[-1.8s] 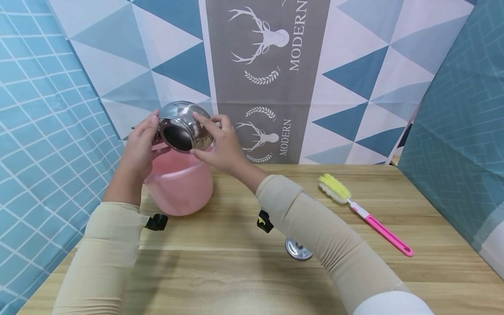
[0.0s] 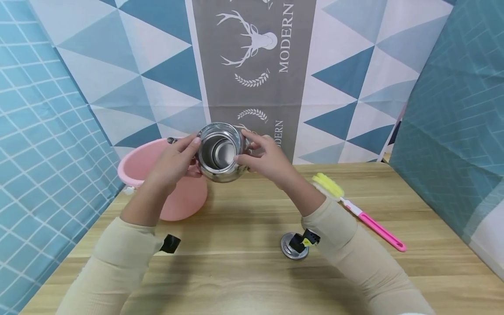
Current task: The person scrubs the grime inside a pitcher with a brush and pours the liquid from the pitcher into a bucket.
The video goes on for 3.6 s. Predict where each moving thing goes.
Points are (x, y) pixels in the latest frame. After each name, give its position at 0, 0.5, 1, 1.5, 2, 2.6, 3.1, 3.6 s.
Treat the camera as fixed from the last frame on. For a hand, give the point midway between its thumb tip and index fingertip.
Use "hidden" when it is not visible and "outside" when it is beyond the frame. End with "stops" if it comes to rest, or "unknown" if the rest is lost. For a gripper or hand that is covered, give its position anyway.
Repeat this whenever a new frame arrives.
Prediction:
stainless steel pitcher: (222, 153) (244, 176) (256, 189) (263, 197) (267, 199) (270, 196) (271, 195) hidden
left hand: (196, 135) (223, 160) (237, 173) (244, 181) (248, 184) stops
right hand: (233, 143) (256, 167) (269, 178) (274, 186) (276, 188) (281, 185) (282, 183) unknown

